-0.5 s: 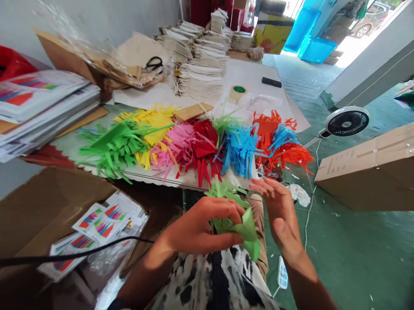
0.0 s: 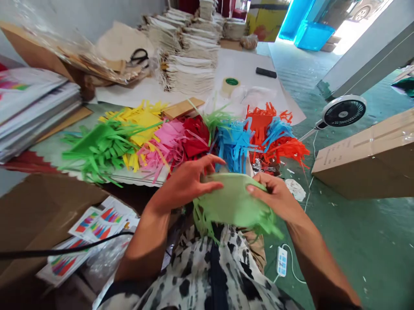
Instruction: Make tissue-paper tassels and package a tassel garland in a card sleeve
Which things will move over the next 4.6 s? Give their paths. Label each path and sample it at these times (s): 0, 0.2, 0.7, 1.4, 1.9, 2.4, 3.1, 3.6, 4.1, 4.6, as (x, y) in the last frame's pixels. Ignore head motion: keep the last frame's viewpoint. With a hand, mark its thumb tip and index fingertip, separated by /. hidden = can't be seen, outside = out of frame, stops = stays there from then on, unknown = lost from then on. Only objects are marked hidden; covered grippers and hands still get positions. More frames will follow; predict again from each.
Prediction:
light green fringed tissue paper: (232, 201) (237, 182) (233, 184) (236, 182) (236, 181) (240, 181) (233, 182) (236, 186) (235, 184) (234, 183)
left hand: (223, 186)/(223, 166) (230, 180)/(226, 152) (233, 198)/(240, 191) (227, 178)/(223, 181) (227, 177)/(225, 172) (230, 188)/(243, 185) (218, 185)/(226, 179) (229, 194)/(236, 190) (224, 182)/(221, 185) (224, 181)/(224, 176)
right hand: (248, 188)/(256, 194) (245, 172)/(252, 175) (243, 204)/(240, 184) (248, 180)/(250, 185) (246, 178)/(250, 183) (272, 174)/(269, 167) (245, 194)/(243, 184) (245, 196)/(241, 189) (246, 182)/(251, 186) (246, 179)/(250, 180)

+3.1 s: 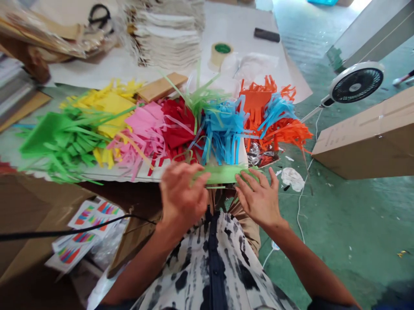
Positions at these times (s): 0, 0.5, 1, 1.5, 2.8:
left hand: (204, 182)/(213, 174) (219, 188)/(227, 184) (213, 175)/(210, 178) (213, 174)/(213, 169) (223, 178)/(223, 177)
right hand: (237, 187)/(235, 177) (237, 189)/(233, 182) (239, 174)/(244, 177) (239, 171)/(243, 171) (236, 176)/(234, 175)

